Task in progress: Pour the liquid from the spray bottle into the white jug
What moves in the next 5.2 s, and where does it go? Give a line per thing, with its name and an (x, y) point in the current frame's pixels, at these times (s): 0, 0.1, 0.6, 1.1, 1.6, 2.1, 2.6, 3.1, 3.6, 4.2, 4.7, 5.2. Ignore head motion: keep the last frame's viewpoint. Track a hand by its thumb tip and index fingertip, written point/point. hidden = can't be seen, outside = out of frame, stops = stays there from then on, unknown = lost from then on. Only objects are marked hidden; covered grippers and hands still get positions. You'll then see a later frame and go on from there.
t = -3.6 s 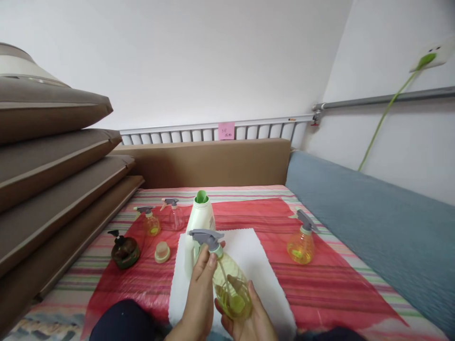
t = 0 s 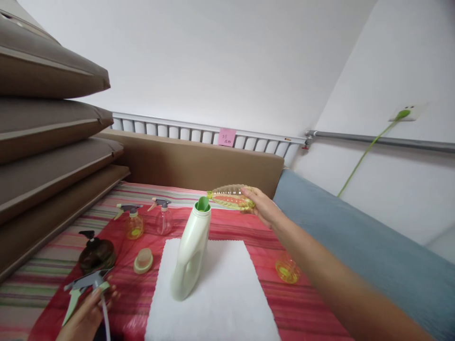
ribbed yellow spray bottle: (233, 197) (233, 196) (233, 195) (234, 193) (234, 189) (233, 189) (231, 186) (226, 185) (220, 182) (219, 184) (220, 182) (238, 243)
grey and green trigger spray head: (90, 282) (89, 282) (88, 283) (88, 283) (87, 283) (87, 283) (88, 282) (87, 283) (86, 284) (86, 284) (84, 286) (99, 250)
left hand: (102, 292)/(103, 287) (102, 291)/(104, 287) (102, 292)/(105, 286) (100, 293)/(105, 286) (100, 294)/(104, 287) (99, 295)/(104, 287) (99, 295)/(105, 287) (100, 294)/(104, 288) (100, 294)/(104, 288) (100, 294)/(106, 288) (100, 294)/(104, 289) (118, 259)/(118, 251)
right hand: (242, 188)/(241, 189) (241, 188)/(242, 189) (239, 187)/(242, 184) (239, 184)/(244, 181) (238, 183)/(243, 176) (236, 183)/(242, 174) (231, 182)/(238, 169) (225, 186)/(229, 163) (218, 191)/(217, 161) (218, 194)/(217, 163) (218, 195)/(217, 163) (252, 241)/(242, 234)

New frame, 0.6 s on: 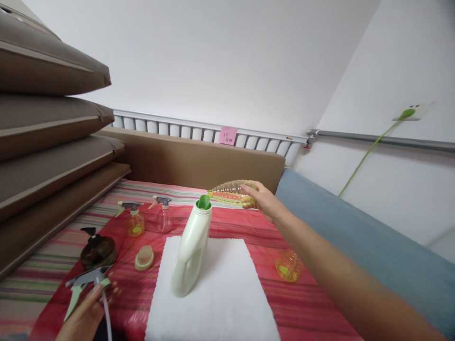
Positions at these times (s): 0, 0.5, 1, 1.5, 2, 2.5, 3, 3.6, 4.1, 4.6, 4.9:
ribbed yellow spray bottle: (235, 193) (235, 191) (235, 188) (234, 187) (232, 184) (227, 183) (222, 181) (221, 182) (222, 181) (239, 241) (217, 307)
grey and green trigger spray head: (90, 278) (90, 279) (89, 279) (89, 279) (90, 278) (89, 279) (88, 280) (88, 280) (87, 282) (101, 246) (128, 227)
left hand: (104, 288)/(107, 282) (102, 288)/(106, 282) (102, 289)/(105, 283) (101, 291)/(105, 283) (101, 291)/(106, 283) (102, 290)/(106, 284) (101, 290)/(106, 284) (102, 289)/(108, 284) (102, 289)/(106, 285) (120, 256)/(120, 248) (155, 234)/(149, 226)
right hand: (240, 185)/(244, 183) (241, 183)/(245, 180) (240, 181)/(245, 175) (237, 181)/(243, 173) (232, 181)/(239, 167) (226, 184)/(230, 161) (219, 189)/(219, 160) (220, 192)/(219, 161) (219, 193)/(219, 161) (253, 239)/(243, 233) (237, 299)/(219, 293)

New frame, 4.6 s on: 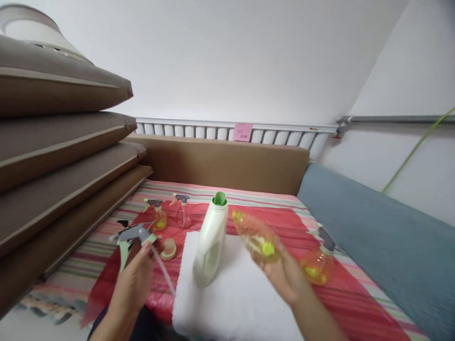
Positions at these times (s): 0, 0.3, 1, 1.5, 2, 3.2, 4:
ribbed yellow spray bottle: (256, 237) (236, 298) (238, 308) (235, 310) (227, 296) (230, 300) (230, 309)
grey and green trigger spray head: (134, 235) (155, 218) (156, 232) (153, 234) (179, 251) (190, 250) (189, 249)
left hand: (149, 244)/(148, 238) (176, 225)/(171, 218) (179, 238)/(174, 230) (178, 242)/(171, 230) (201, 267)/(195, 242) (210, 270)/(208, 247) (205, 269)/(204, 251)
right hand: (270, 235)/(260, 229) (256, 292)/(238, 286) (260, 301)/(239, 294) (256, 301)/(235, 294) (245, 283)/(220, 283) (252, 298)/(220, 285) (250, 296)/(217, 300)

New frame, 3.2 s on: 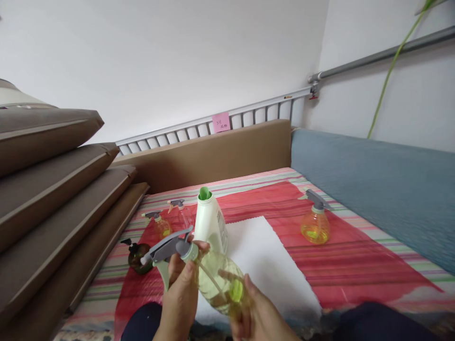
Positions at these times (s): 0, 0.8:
right hand: (241, 274)/(217, 271) (243, 273)/(217, 285)

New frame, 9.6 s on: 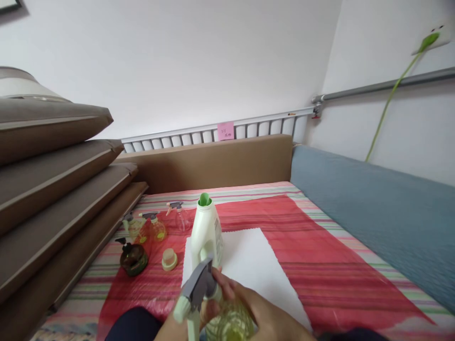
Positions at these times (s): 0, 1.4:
ribbed yellow spray bottle: (231, 322) (238, 292)
grey and green trigger spray head: (197, 287) (164, 240)
left hand: (216, 308)/(224, 277) (185, 242)/(185, 238)
right hand: outside/(210, 283) (235, 309)/(236, 267)

